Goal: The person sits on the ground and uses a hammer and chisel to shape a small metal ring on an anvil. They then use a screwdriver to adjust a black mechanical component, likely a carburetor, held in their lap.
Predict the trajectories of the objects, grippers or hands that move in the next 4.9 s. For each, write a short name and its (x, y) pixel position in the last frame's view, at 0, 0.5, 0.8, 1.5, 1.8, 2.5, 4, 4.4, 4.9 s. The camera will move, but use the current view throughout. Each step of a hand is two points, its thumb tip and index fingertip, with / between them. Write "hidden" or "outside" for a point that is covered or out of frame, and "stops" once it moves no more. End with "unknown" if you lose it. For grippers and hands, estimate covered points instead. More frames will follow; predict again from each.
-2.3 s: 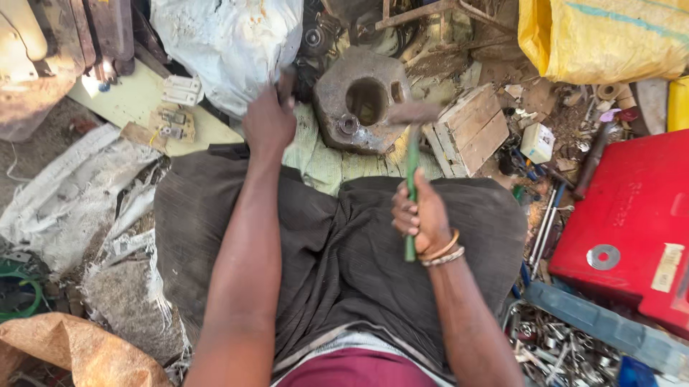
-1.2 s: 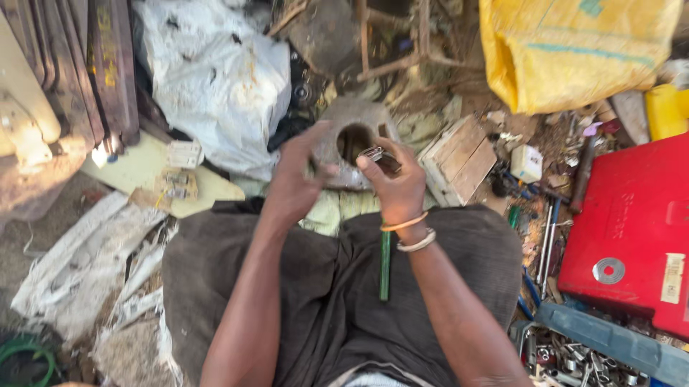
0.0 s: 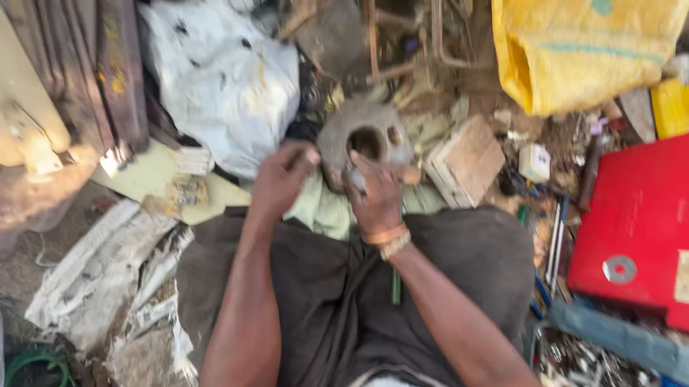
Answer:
green-handled hammer: (396, 269) (396, 269) (396, 269) (396, 269) (396, 269) (396, 269) (396, 269) (396, 269) (390, 214)
rusty steel chisel: (293, 169) (293, 169) (293, 169) (293, 169) (293, 169) (293, 169) (300, 138) (349, 137) (352, 141)
small metal ring: (351, 170) (352, 168) (354, 178) (362, 207) (360, 201) (349, 180) (357, 171) stops
left hand: (315, 146)/(311, 139) (336, 161)/(351, 162) (340, 175)/(350, 175) (363, 218)/(362, 185) (358, 216)/(361, 182) (333, 187)/(346, 155) (316, 135)/(302, 123) (360, 144)/(351, 126) (361, 147)/(354, 130)
right hand: (342, 170)/(352, 145) (345, 183)/(367, 152) (352, 195)/(371, 166) (380, 214)/(376, 197) (360, 204)/(361, 186) (336, 197)/(353, 168) (352, 178)/(352, 153) (382, 211)/(414, 181) (381, 202)/(376, 196)

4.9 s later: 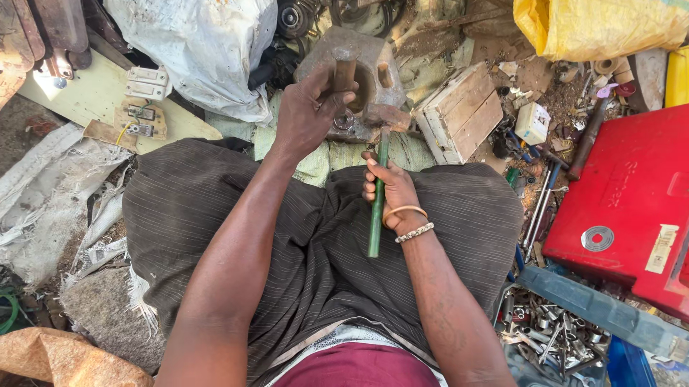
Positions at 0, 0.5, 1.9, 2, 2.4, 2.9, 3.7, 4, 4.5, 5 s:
green-handled hammer: (380, 174) (491, 120) (431, 109) (455, 120) (525, 99) (399, 166) (369, 190) (360, 181) stops
rusty steel chisel: (343, 84) (356, 91) (355, 92) (349, 112) (361, 97) (275, 67) (232, 76) (193, 80) (162, 86) (198, 96)
left hand: (353, 97)/(347, 77) (356, 105)/(348, 88) (359, 108)/(350, 89) (356, 114)/(358, 84) (364, 110)/(354, 99) (285, 68)/(277, 58) (233, 60)/(234, 61) (199, 66)/(199, 67) (188, 73)/(190, 74) (223, 91)/(213, 94)
right hand: (372, 162)/(366, 157) (469, 141)/(463, 125) (438, 139)/(441, 138) (452, 152)/(456, 155) (448, 139)/(457, 141) (404, 148)/(390, 162) (376, 152)/(377, 146) (332, 198)/(331, 172) outside (379, 152)/(393, 131)

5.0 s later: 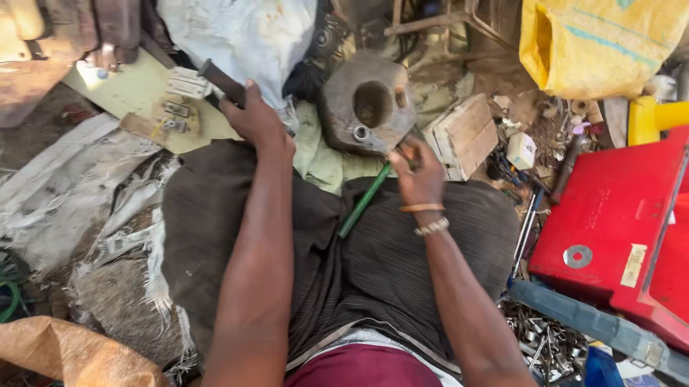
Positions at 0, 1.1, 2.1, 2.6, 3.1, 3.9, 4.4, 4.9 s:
rusty steel chisel: (231, 89) (236, 75) (263, 128) (274, 149) stops
round silver metal cap: hidden hidden hidden hidden (418, 105) (379, 167) (361, 154) (275, 64)
left hand: (254, 88)/(240, 89) (250, 68)/(229, 66) (326, 80)/(325, 73) (404, 66)/(384, 56) (403, 94)/(403, 86) (358, 153)/(352, 131) (359, 152)/(352, 148) (166, 83)/(159, 75)
right hand: (395, 162)/(410, 144) (329, 168)/(331, 152) (373, 179)/(381, 175) (374, 177)/(378, 174) (409, 151)/(399, 152) (406, 134)/(363, 127) (365, 153)/(360, 136) (268, 105)/(274, 63)

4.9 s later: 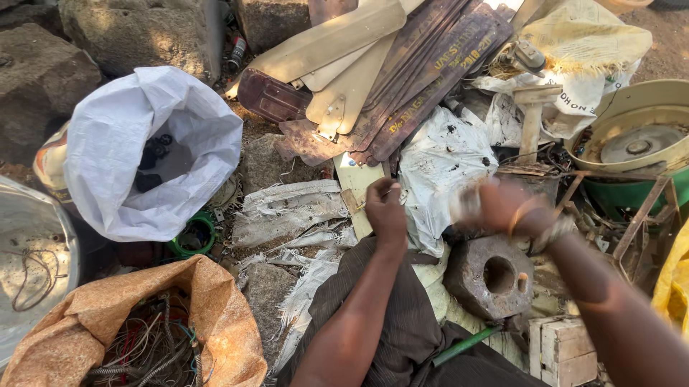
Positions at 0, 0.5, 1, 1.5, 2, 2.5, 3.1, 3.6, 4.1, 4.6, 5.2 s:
black carburetor-like component: (450, 223) (450, 223) (450, 223) (449, 226) (449, 225) (482, 253) (496, 290) (494, 268) (473, 260) (419, 236) (419, 250)
left hand: (398, 184)/(393, 178) (393, 182)/(388, 178) (421, 219)/(416, 213) (435, 230)/(439, 226) (436, 230)/(435, 224) (462, 262)/(455, 250) (473, 302)/(504, 273) (494, 289)/(496, 254) (454, 244)/(467, 275) (406, 223)/(423, 226) (413, 231)/(421, 233)
right hand: (455, 222)/(463, 204) (456, 240)/(461, 231) (501, 336)/(497, 330) (460, 317)/(461, 319) (460, 316)/(463, 318) (499, 312)/(514, 309) (542, 290)/(535, 289) (533, 290)/(522, 290) (513, 290)/(504, 278) outside outside

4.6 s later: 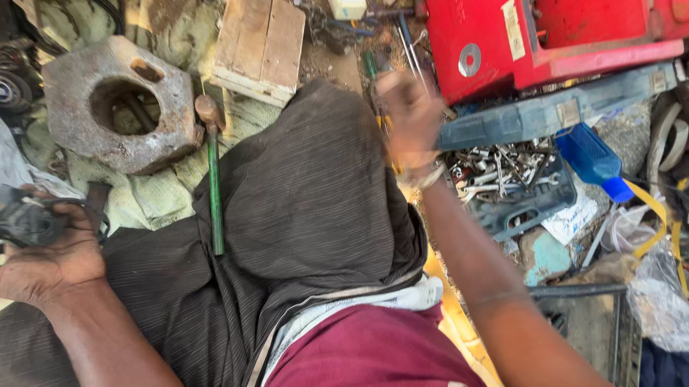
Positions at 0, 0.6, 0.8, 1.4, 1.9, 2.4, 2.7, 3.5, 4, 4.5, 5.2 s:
black carburetor-like component: (27, 218) (58, 224) (50, 220) (60, 209) (65, 214) (71, 220) (75, 224) stops
green and yellow screwdriver: (371, 67) (393, 64) (438, 13) (281, 170) (182, 196) (131, 224) (211, 240) (166, 197) (164, 201) (137, 208) (132, 205)
left hand: outside/(13, 198) (7, 232)/(32, 203) outside/(34, 207) outside/(28, 200) (69, 176)/(82, 160) (3, 178)/(50, 179) outside/(27, 169) (172, 206)/(174, 188) (176, 213)/(185, 180) outside/(20, 181) outside/(46, 195)
right hand: (388, 96)/(386, 92) (387, 65)/(392, 79) (451, 17)/(466, 7) (346, 177)/(332, 157) (230, 236)/(224, 216) (124, 244)/(138, 265) (202, 254)/(211, 250) (200, 208)/(194, 177) (204, 199)/(206, 191) (175, 244)/(165, 224) (177, 215)/(166, 249)

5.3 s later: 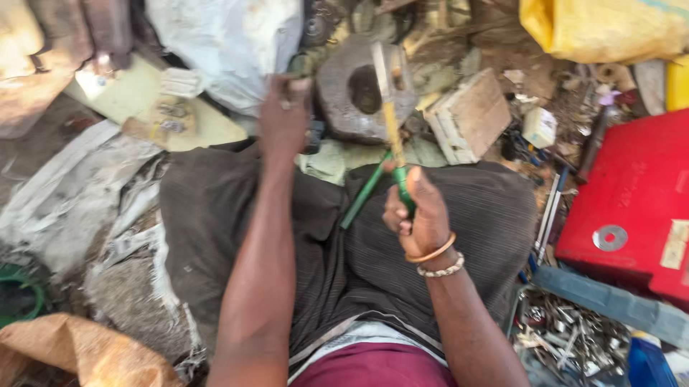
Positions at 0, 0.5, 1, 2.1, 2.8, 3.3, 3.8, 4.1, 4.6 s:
black carburetor-like component: (310, 131) (301, 98) (276, 97) (273, 85) (271, 75) (263, 85) (271, 84) (267, 84) (275, 85)
green and yellow screwdriver: (395, 140) (392, 154) (361, 167) (355, 179) (350, 182) (331, 182) (333, 177) stops
left hand: (307, 71)/(302, 77) (316, 107)/(296, 91) (261, 78)/(273, 78) (242, 66)/(271, 63) (241, 62)/(256, 57) (224, 60)/(260, 56) (232, 66)/(265, 59) (230, 67)/(264, 59) (240, 64)/(270, 56)
right hand: (419, 163)/(389, 161) (403, 184)/(398, 173) (377, 207)/(380, 188) (369, 212)/(375, 192) (368, 217)/(375, 198) (347, 214)/(353, 196) (348, 211)/(354, 193) (348, 213)/(353, 195) (369, 198)/(348, 190)

